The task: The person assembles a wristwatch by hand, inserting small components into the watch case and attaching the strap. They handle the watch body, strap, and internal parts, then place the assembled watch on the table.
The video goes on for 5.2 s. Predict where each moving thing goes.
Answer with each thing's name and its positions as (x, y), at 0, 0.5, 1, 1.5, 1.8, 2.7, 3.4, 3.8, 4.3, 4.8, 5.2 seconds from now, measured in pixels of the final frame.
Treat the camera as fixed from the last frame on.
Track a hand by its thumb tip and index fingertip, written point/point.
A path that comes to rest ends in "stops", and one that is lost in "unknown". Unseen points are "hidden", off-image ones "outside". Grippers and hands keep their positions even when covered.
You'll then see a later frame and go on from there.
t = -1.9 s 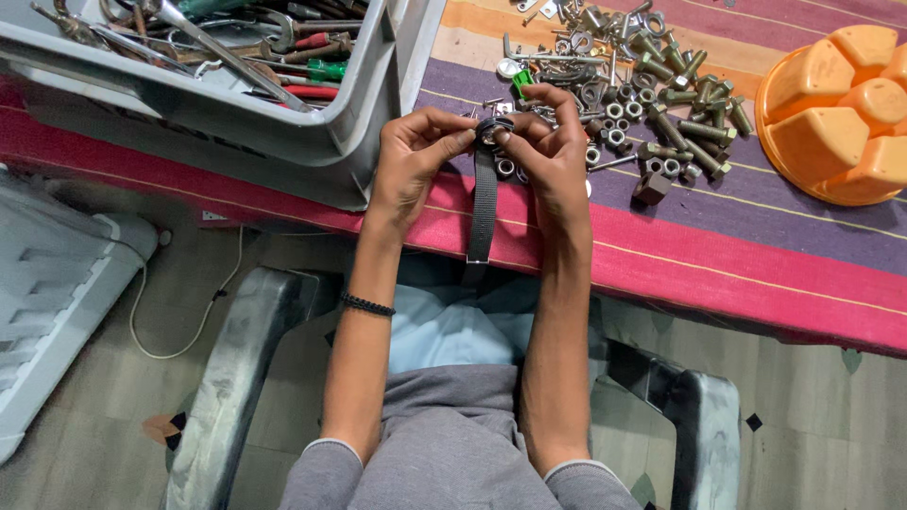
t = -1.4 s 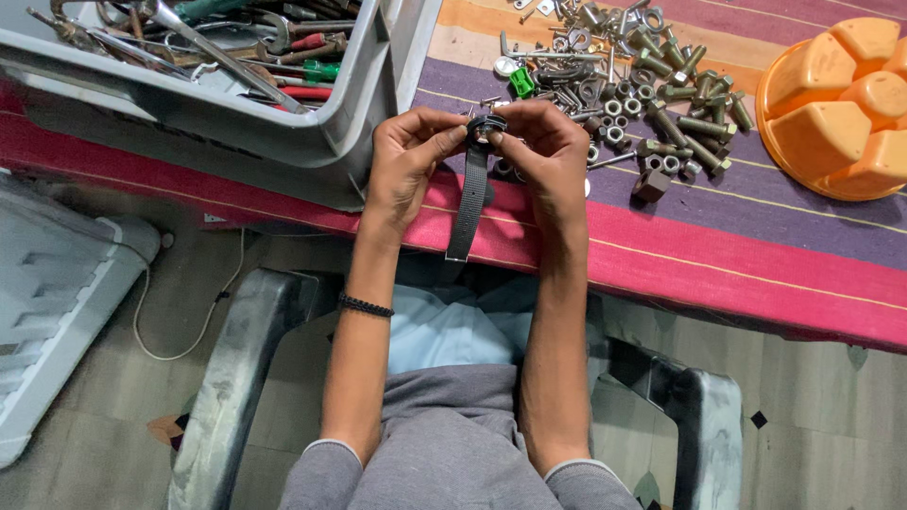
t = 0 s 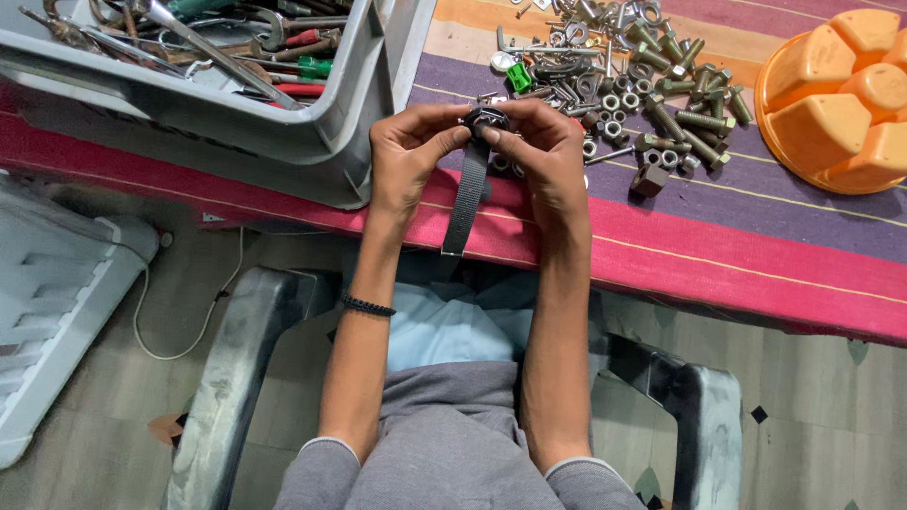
black wristwatch case with strap: (483, 122) (484, 121) (483, 119) (482, 118) (481, 120) (481, 124) (482, 131) (496, 142) (492, 183) (519, 210) (517, 217)
dark round watch dial: (483, 191) (483, 191) (483, 191) (483, 191) (483, 191) (483, 191) (483, 191) (485, 192) (544, 188) (563, 198) (574, 197)
left hand: (464, 132)/(464, 107) (464, 130)/(462, 107) (461, 129)/(463, 107) (466, 130)/(465, 112) (469, 132)/(466, 112) (469, 131)/(465, 113) (471, 132)/(468, 116) (475, 162)/(474, 146) (491, 191)/(499, 179) (506, 226)/(518, 205) (526, 214)/(528, 206)
right hand: (491, 134)/(492, 109) (493, 133)/(493, 110) (486, 133)/(500, 88) (487, 130)/(507, 80) (488, 130)/(516, 81) (691, 145)/(714, 126) (588, 165)/(588, 155) (494, 192)/(498, 164) (551, 198)/(561, 198) (570, 202)/(585, 202) (581, 199)/(595, 202)

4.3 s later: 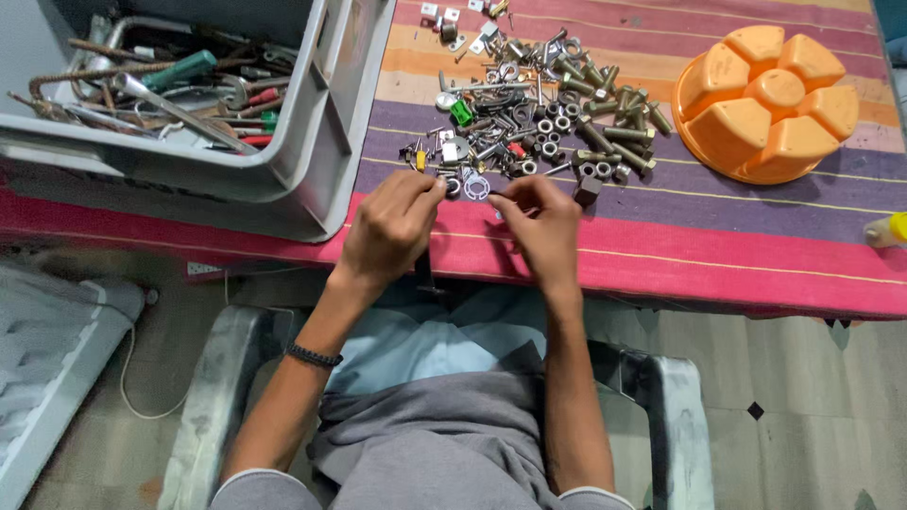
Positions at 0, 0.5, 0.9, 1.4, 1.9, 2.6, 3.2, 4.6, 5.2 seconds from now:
black wristwatch case with strap: (434, 191) (463, 214) (464, 220) (464, 228) (462, 229) (462, 232) (460, 228) (455, 233) (434, 230)
dark round watch dial: (495, 197) (511, 203) (520, 201) (520, 208) (517, 210) (513, 215) (512, 215) (507, 192) (508, 195)
left hand: (434, 198)/(438, 187) (455, 229)/(461, 209) (473, 218)/(474, 211) (471, 251)/(466, 247) (469, 288)/(475, 239) (456, 258)/(458, 229) (455, 248)/(455, 231) (453, 237)/(456, 241) (427, 231)/(438, 224)
right hand: (497, 203)/(506, 202) (513, 204)/(526, 203) (521, 200)/(534, 202) (520, 206)/(531, 199) (516, 209)/(527, 202) (511, 213)/(522, 205) (512, 214)/(522, 206) (482, 225)/(484, 214) (515, 206)/(524, 188)

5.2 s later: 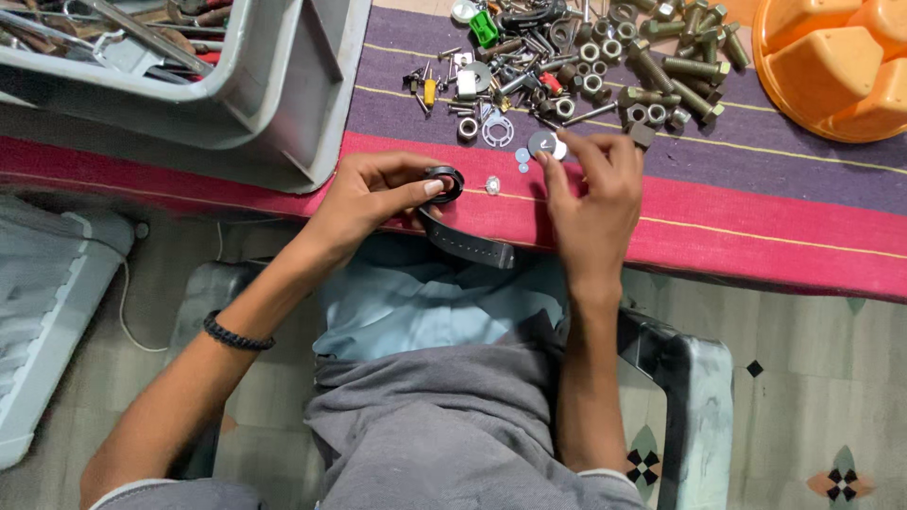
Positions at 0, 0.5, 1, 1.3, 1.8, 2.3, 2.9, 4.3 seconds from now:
black wristwatch case with strap: (442, 184) (436, 180) (433, 169) (427, 168) (424, 163) (426, 163) (428, 167) (435, 173)
dark round watch dial: (543, 144) (484, 171) (418, 176) (412, 173) (413, 166) (420, 164) (423, 169) (428, 175)
small silver watch movement: (493, 184) (493, 184) (493, 184) (493, 184) (493, 184) (493, 184) (493, 184) (448, 188)
left hand: (433, 186)/(447, 175) (424, 184)/(445, 155) (412, 183)/(437, 148) (414, 183)/(434, 144) (415, 178)/(432, 137) (417, 174)/(435, 147) (415, 175)/(432, 151) (418, 181)/(441, 160)
right hand: (547, 157)/(562, 134) (506, 174)/(507, 163) (433, 182)/(439, 164) (430, 174)/(433, 158) (426, 170)/(434, 156) (426, 169)/(440, 147) (521, 142)/(535, 120) (455, 191)/(451, 179)

